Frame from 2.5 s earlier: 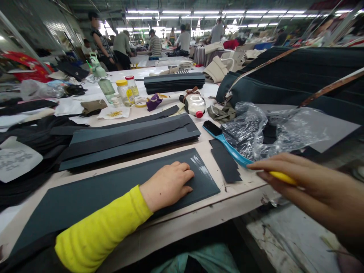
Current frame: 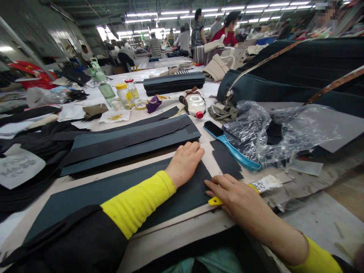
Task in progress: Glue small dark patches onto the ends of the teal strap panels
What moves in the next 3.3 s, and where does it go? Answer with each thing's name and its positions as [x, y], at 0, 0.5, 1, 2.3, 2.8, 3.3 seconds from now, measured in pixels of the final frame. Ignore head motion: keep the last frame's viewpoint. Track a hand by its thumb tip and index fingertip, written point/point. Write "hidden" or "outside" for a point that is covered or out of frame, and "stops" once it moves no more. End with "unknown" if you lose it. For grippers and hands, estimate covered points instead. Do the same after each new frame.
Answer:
yellow-handled glue brush: [246, 192] [159, 198] [31, 208] hidden hidden [205, 114]
left hand: [199, 159]/[201, 157] [188, 208]/[188, 181] outside/[21, 269] outside/[33, 262] [63, 180]/[70, 173] [131, 150]/[131, 150]

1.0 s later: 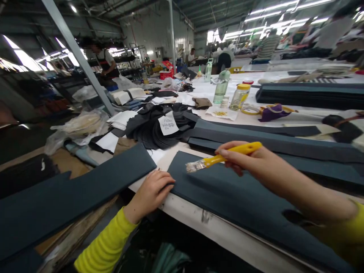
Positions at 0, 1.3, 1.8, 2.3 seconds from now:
yellow-handled glue brush: [222, 158] hidden hidden outside
left hand: [172, 185]/[176, 183] [171, 190]/[174, 183] [207, 146]/[209, 143] [258, 151]/[255, 150]

